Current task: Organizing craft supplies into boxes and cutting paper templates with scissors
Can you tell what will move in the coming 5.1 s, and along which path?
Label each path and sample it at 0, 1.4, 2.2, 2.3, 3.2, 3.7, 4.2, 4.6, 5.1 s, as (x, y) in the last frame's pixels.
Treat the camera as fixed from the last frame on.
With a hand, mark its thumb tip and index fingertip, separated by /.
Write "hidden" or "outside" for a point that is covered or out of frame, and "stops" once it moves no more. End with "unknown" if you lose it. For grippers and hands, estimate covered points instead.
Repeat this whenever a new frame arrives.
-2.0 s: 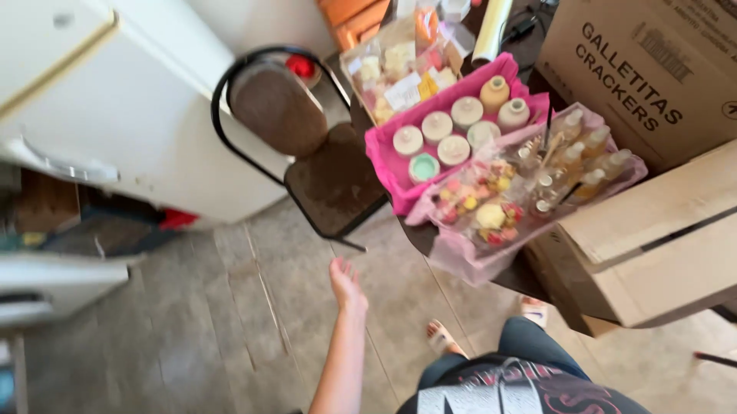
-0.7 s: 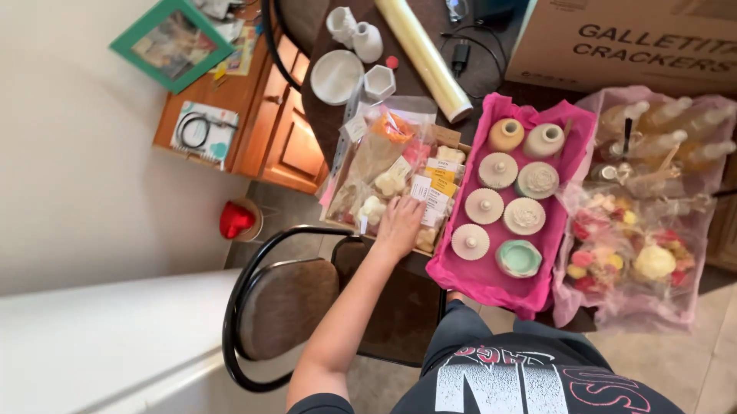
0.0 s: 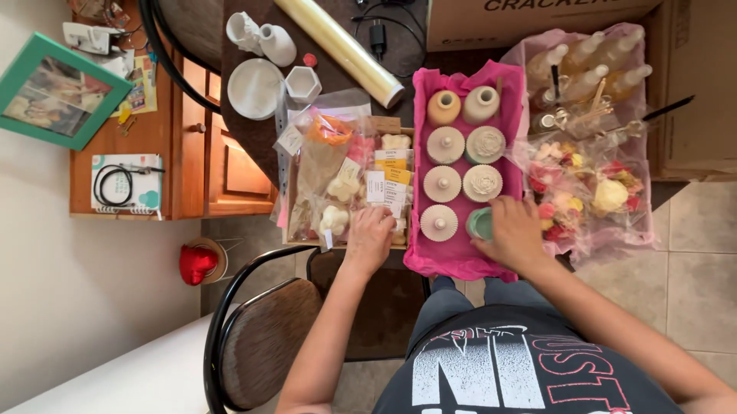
cellophane-wrapped orange and pink flower bouquet: (321, 155) (321, 155) (321, 155) (321, 155) (321, 155) (321, 155) (318, 157) (338, 171) (364, 208)
left hand: (388, 233)/(390, 228) (447, 263)/(444, 261) (443, 256)/(443, 250) (456, 265)/(460, 254) (391, 271)/(389, 260) (305, 218)/(293, 200) (306, 200)/(288, 184) (334, 220)/(301, 193) (350, 219)/(317, 196)
right hand: (478, 239)/(490, 200) (515, 264)/(515, 265) (521, 271)/(519, 265) (538, 277)/(537, 273) (526, 253)/(523, 255) (512, 246)/(509, 248) (448, 230)/(443, 229) (370, 211)/(372, 146) (380, 247)/(379, 218)

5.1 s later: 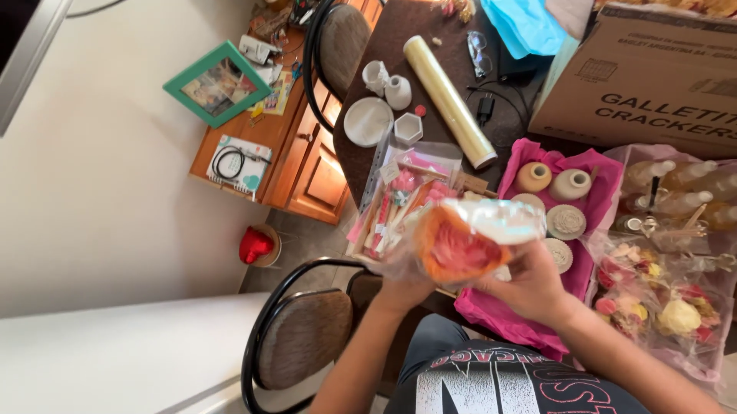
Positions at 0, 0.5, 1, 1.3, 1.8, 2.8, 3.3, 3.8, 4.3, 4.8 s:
cellophane-wrapped orange and pink flower bouquet: (451, 244) (268, 216) (329, 205) (333, 198) (347, 202) (411, 194) stops
left hand: (429, 249)/(410, 221) (339, 233)/(286, 213) (354, 234)/(330, 224) (358, 227)/(334, 220) (369, 229)/(346, 221) (394, 228)/(382, 196) (370, 236)/(362, 212) (420, 264)/(428, 251) (449, 276)/(451, 275) (445, 254)/(447, 248)
right hand: (461, 279)/(467, 255) (434, 217)/(428, 199) (421, 237)/(412, 218) (409, 167)/(403, 143) (406, 164)/(409, 160) (495, 230)/(492, 215) (497, 242)/(494, 227) (507, 259)/(503, 245) (472, 231)/(482, 200) (483, 258)/(486, 231)

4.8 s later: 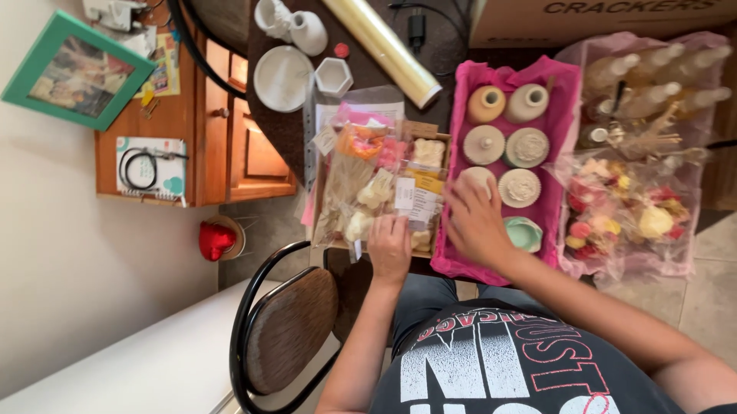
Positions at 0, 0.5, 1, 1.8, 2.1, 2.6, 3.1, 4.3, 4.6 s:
small cardboard box of glass jars and a candle: (723, 144) (723, 144) (723, 144) (723, 144) (723, 144) (723, 144) (723, 144) outside outside
left hand: (406, 224)/(407, 218) (457, 247)/(458, 242) (484, 280)/(492, 274) (469, 272)/(469, 273) (468, 271)/(470, 272) (484, 284)/(492, 274) (545, 265)/(560, 258) outside outside
right hand: (447, 221)/(443, 193) (531, 300)/(524, 292) (549, 293)/(539, 276) (552, 288)/(543, 280) (556, 291)/(550, 280) (558, 288)/(554, 283) outside outside outside

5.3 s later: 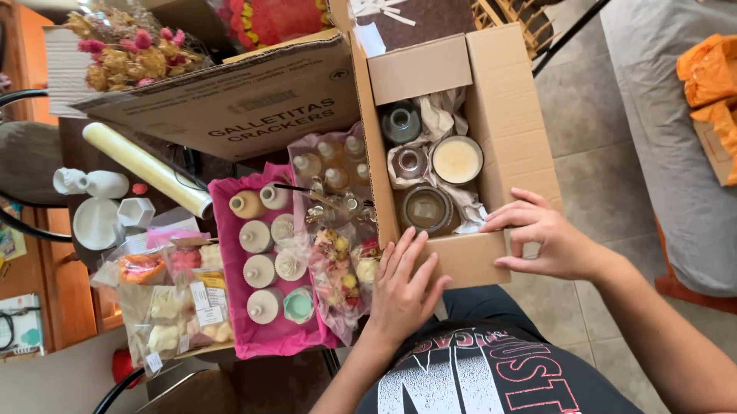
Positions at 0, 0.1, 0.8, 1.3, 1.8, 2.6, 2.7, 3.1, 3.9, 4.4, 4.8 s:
small cardboard box of glass jars and a candle: (438, 161) (437, 158) (423, 165) (450, 176) (437, 182) (438, 181) (437, 185) (452, 187) (454, 198) stops
thin paper strip: hidden hidden hidden hidden (402, 14) (402, 14) (402, 14) (402, 14) (410, 14) (414, 6) (415, 1)
thin paper strip: hidden hidden hidden hidden outside outside outside outside outside (406, 19) (408, 18)
thin paper strip: hidden hidden hidden hidden hidden hidden hidden outside outside (411, 21) (410, 23)
left hand: (452, 280)/(436, 254) (450, 270)/(435, 246) (495, 241)/(419, 221) (497, 188)/(408, 232) (399, 241)/(402, 241) (412, 244)/(415, 246) (415, 234)/(414, 243) (506, 158)/(514, 170) (509, 105)/(517, 116) stops
right hand: (494, 265)/(521, 260) (491, 262)/(518, 258) (530, 206)/(500, 170) (470, 77)/(447, 63) (483, 81)/(425, 44) (451, 51)/(438, 62) (450, 40)/(439, 50) outside (420, 8)/outside (444, 3)/(419, 1) outside

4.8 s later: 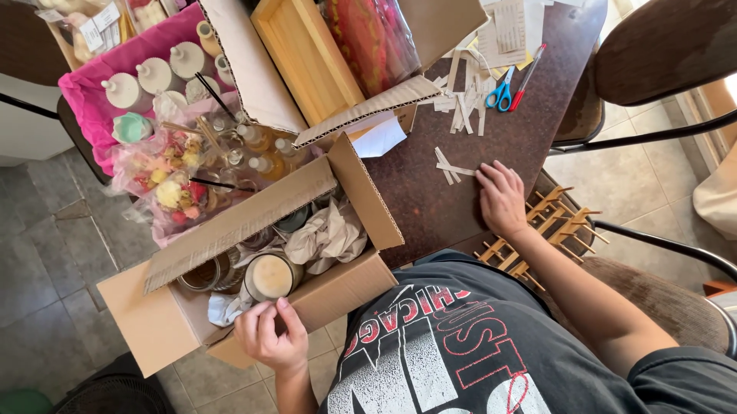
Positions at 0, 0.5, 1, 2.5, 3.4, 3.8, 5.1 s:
thin paper strip: (456, 169) (477, 154) (449, 154) (438, 177) stops
thin paper strip: (448, 164) (448, 164) (443, 157) (429, 190) stops
thin paper strip: (444, 169) (444, 169) (441, 161) (424, 193) stops
left hand: (278, 299)/(280, 308) (277, 299)/(280, 308) (277, 298)/(281, 308) (281, 297)/(285, 305) (278, 302)/(285, 306) (329, 299)/(295, 296) (348, 296)/(302, 298)
right hand: (484, 190)/(477, 172) (475, 192)/(489, 168) (435, 200)/(441, 165) (480, 192)/(477, 158) (462, 202)/(462, 172) (462, 198)/(472, 165) (469, 193)/(478, 166)

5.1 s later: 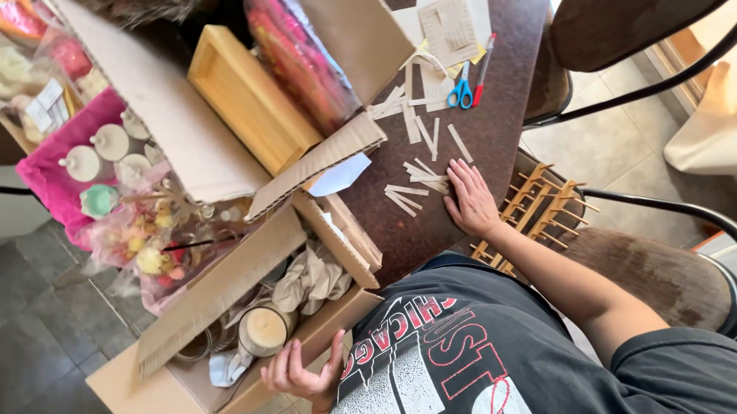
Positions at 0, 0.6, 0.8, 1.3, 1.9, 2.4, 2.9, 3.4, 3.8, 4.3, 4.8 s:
right hand: (444, 197)/(447, 169) (438, 180)/(440, 155) (449, 187)/(450, 162) (412, 168)/(413, 142) (402, 142)/(401, 110) (401, 157)/(397, 121) (372, 116)/(368, 113) (384, 122)/(377, 103) (446, 163)/(441, 145) (450, 199)/(453, 172) (452, 224)/(452, 197)

